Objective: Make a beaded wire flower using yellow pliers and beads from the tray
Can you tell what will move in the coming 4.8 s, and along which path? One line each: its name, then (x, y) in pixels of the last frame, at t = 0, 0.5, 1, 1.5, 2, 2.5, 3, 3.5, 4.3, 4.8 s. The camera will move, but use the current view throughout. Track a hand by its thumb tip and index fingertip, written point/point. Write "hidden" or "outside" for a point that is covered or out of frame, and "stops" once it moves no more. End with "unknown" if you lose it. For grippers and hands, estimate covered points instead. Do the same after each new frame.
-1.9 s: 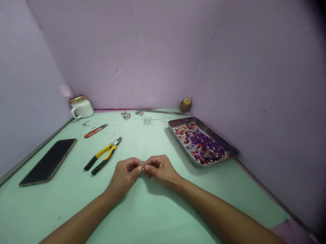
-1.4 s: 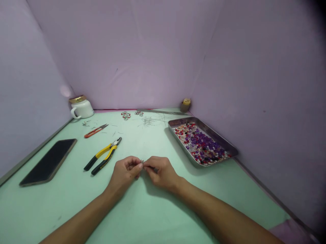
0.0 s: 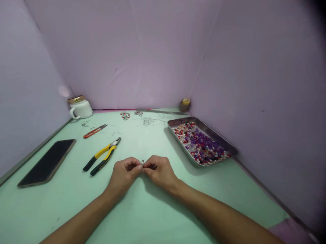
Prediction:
left hand: (142, 167)/(141, 170) (143, 167)/(141, 168) (139, 161)/(137, 165) (142, 168)/(141, 171) (140, 168)/(141, 171) (142, 169)/(142, 168) (141, 168)/(141, 170) (142, 167)/(142, 169) (141, 169)/(140, 169) (142, 165)/(141, 166)
right hand: (143, 169)/(141, 170) (144, 168)/(141, 168) (144, 162)/(142, 156) (145, 168)/(142, 167) (146, 168)/(145, 169) (147, 167)/(146, 166) (146, 167)/(141, 164) (148, 165)/(145, 165) (148, 166)/(141, 163) (146, 164)/(143, 163)

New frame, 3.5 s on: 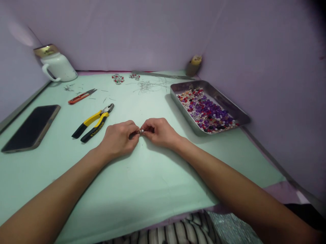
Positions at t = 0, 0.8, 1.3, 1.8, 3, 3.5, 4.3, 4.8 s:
small beaded wire ring: (141, 131) (139, 131) (139, 130) (141, 131) (139, 131) (140, 132) (135, 124) (136, 130)
left hand: (137, 134)/(137, 136) (136, 136)/(135, 137) (137, 132)/(137, 133) (137, 133)/(139, 134) (136, 134)/(138, 134) (136, 133)/(138, 135) (133, 126)/(133, 130) (134, 129)/(136, 129)
right hand: (144, 132)/(141, 133) (144, 134)/(136, 130) (141, 132)/(139, 131) (144, 132)/(143, 132) (143, 131)/(139, 131) (145, 132)/(141, 132) (150, 123)/(143, 119) (149, 122)/(144, 120)

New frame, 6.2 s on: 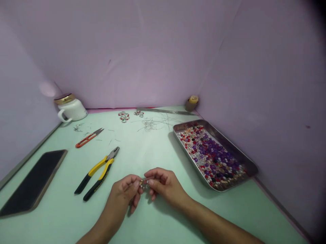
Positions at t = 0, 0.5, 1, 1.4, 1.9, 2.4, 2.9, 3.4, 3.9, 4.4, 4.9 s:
small beaded wire ring: (144, 184) (146, 183) (146, 184) (143, 183) (151, 175) (149, 164) (148, 163) (148, 165) (149, 166) (149, 162) (149, 162)
left hand: (142, 181)/(143, 188) (146, 187)/(144, 184) (145, 182)/(144, 192) (139, 179)/(141, 191) (144, 192)/(145, 187) (151, 165)/(150, 165) (149, 164)/(147, 167) (146, 167)/(149, 169) (145, 167)/(148, 170) (147, 162)/(148, 164) (148, 160)/(148, 165)
right hand: (147, 181)/(145, 178) (150, 178)/(148, 176) (149, 177)/(146, 176) (146, 184)/(144, 183) (152, 180)/(151, 176) (150, 164)/(150, 163) (148, 164)/(150, 165) (150, 167)/(150, 170) (153, 168)/(151, 169) (153, 163)/(149, 159) (152, 164)/(150, 162)

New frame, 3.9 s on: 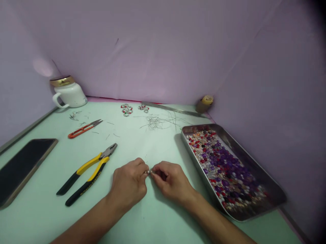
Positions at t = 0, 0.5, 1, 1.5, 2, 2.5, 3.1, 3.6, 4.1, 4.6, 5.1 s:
small beaded wire ring: (149, 172) (150, 167) (150, 167) (151, 166) (151, 166) (151, 167) (151, 169) (151, 168) (152, 167) (149, 169) (150, 169)
left hand: (144, 172)/(147, 176) (148, 168)/(149, 169) (149, 165)/(149, 171) (149, 166)/(148, 175) (149, 165)/(148, 165) (152, 168)/(150, 162) (151, 169)/(150, 166) (151, 171)/(151, 167) (153, 172)/(152, 168) (152, 168)/(151, 164) (152, 167)/(151, 163)
right hand: (154, 175)/(152, 176) (155, 170)/(151, 164) (154, 171)/(151, 168) (153, 170)/(150, 170) (153, 170)/(152, 170) (153, 170)/(151, 173) (152, 172)/(149, 174) (152, 172)/(149, 175) (152, 172)/(149, 174) (153, 173)/(146, 173) (153, 175)/(146, 173)

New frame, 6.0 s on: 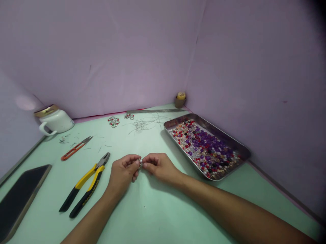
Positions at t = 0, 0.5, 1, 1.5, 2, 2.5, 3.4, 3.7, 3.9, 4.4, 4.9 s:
small beaded wire ring: (141, 163) (140, 167) (143, 160) (142, 164) (142, 165) (149, 150) (135, 161) (136, 160) (135, 161) (136, 163) (137, 166)
left hand: (142, 161)/(142, 159) (142, 160)/(142, 151) (144, 163)/(142, 164) (141, 166)/(142, 167) (139, 166)/(141, 166) (137, 164)/(141, 163) (137, 166)/(139, 158) (135, 167)/(137, 152) (137, 170)/(139, 156) (139, 170)/(141, 158) (138, 172)/(141, 163)
right hand: (144, 165)/(140, 163) (141, 166)/(140, 165) (144, 162)/(144, 161) (145, 165)/(141, 164) (147, 164)/(143, 164) (148, 151)/(150, 151) (136, 161)/(138, 163) (136, 163)/(139, 169) (135, 164)/(139, 171) (136, 163)/(139, 167) (135, 164)/(139, 169)

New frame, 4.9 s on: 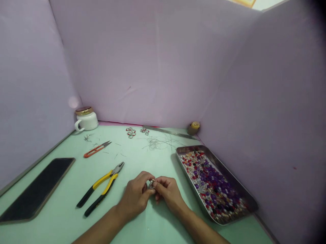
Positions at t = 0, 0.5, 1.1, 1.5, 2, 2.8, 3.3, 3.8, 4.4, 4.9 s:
small beaded wire ring: (152, 184) (153, 178) (151, 178) (153, 178) (154, 179) (154, 178) (152, 179) (151, 184) (151, 185) (149, 177)
left hand: (152, 190)/(156, 183) (152, 186)/(155, 173) (155, 184)/(156, 174) (154, 186)/(156, 172) (154, 184)/(155, 171) (152, 181)/(156, 171) (153, 180)/(156, 177) (148, 184)/(153, 186) (147, 185)/(150, 189) (150, 177)/(149, 184)
right hand: (152, 182)/(153, 188) (154, 179)/(153, 185) (153, 185)/(153, 174) (155, 182)/(156, 177) (154, 185)/(154, 176) (155, 184)/(154, 176) (153, 184)/(153, 178) (154, 187)/(152, 185) (155, 187)/(152, 189) (158, 175)/(155, 172)

